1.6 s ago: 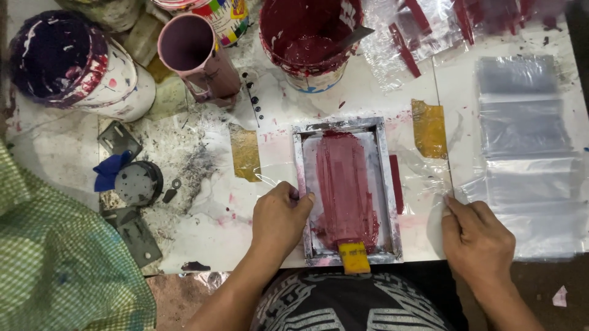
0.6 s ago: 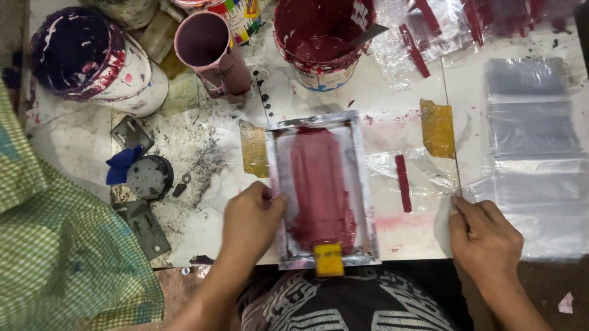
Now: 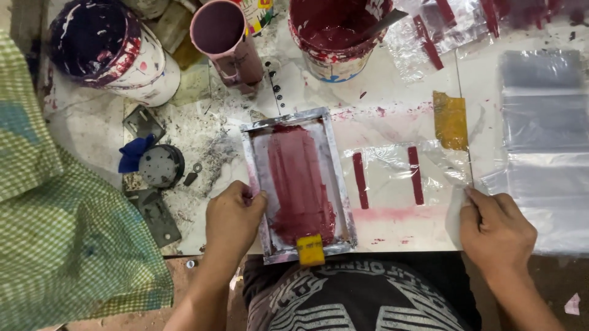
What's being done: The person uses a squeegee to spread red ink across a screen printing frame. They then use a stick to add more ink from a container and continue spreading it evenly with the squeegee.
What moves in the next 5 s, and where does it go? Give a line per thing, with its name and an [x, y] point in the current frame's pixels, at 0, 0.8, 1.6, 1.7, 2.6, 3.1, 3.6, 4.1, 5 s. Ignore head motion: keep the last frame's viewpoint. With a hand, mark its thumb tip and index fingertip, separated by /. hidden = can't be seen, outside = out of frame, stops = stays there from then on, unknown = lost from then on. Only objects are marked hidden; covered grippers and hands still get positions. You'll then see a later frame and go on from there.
metal screen printing frame: [298, 185] [312, 184] [304, 187] [307, 186] [310, 186] stops
left hand: [263, 194]/[254, 206] [274, 192]/[263, 204] [267, 194]/[258, 205] [270, 194]/[261, 205] [274, 192]/[264, 203] [274, 192]/[262, 205] [274, 191]/[263, 203] stops

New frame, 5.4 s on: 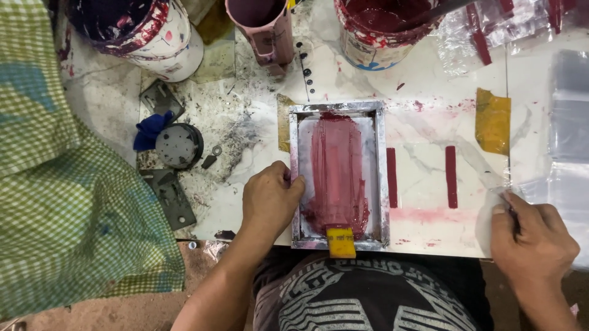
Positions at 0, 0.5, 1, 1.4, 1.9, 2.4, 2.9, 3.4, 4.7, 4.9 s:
left hand: [300, 178]/[288, 189] [300, 179]/[287, 191] [300, 180]/[288, 191] [300, 180]/[289, 189] [290, 194]/[278, 176] [300, 215]/[288, 198] [307, 214]/[290, 195] [300, 213]/[292, 202] [324, 255]/[298, 186] [324, 255]/[298, 186]
right hand: [505, 205]/[511, 192] [507, 204]/[512, 191] [507, 204]/[513, 191] [508, 205]/[513, 191] [489, 221]/[493, 208] [396, 246]/[400, 225] [382, 255]/[393, 228] [379, 255]/[391, 228] [382, 249]/[381, 229] [344, 268]/[345, 234]

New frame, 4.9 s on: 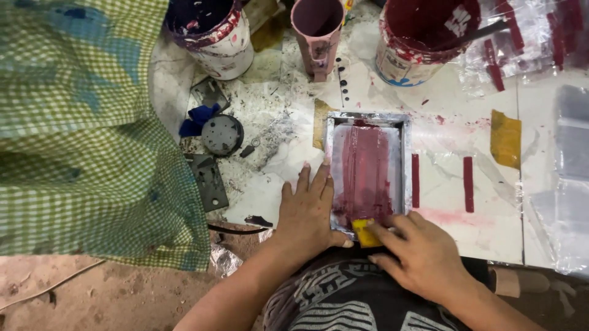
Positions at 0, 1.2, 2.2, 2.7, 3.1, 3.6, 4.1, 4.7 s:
small yellow squeegee: [366, 232] [353, 147] [367, 132] [370, 125] [372, 130] [365, 143] [367, 126] [367, 210]
right hand: [371, 256]/[374, 224] [358, 150]/[363, 155] [372, 131]/[372, 125] [372, 127]/[372, 121] [383, 131]/[377, 128] [364, 142]/[366, 138] [369, 131]/[370, 127] [380, 205]/[376, 204]

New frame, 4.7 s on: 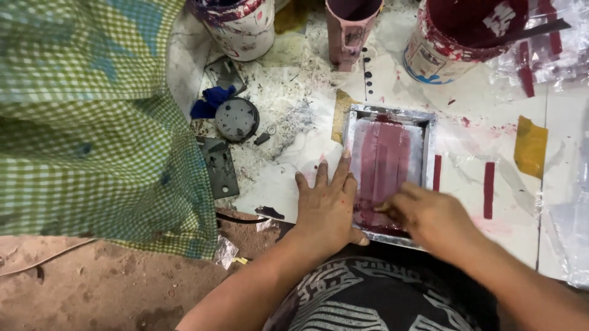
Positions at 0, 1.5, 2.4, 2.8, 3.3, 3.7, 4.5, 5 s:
small yellow squeegee: [383, 209] [386, 213] [385, 118] [375, 217] [389, 134] [388, 132] [376, 228] [384, 137]
right hand: [399, 205]/[393, 204] [396, 210]/[389, 206] [389, 121]/[392, 114] [398, 224]/[382, 209] [392, 140]/[393, 132] [391, 134]/[392, 127] [400, 236]/[387, 223] [389, 139]/[392, 131]

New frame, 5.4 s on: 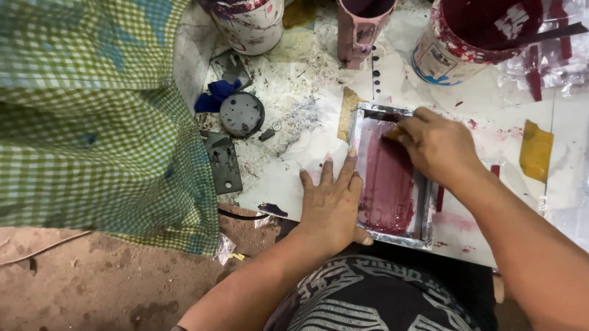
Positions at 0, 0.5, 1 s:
small yellow squeegee: [393, 134] [383, 184] [381, 228]
right hand: [396, 135]/[397, 128] [398, 186]/[393, 183] [397, 237]/[389, 232]

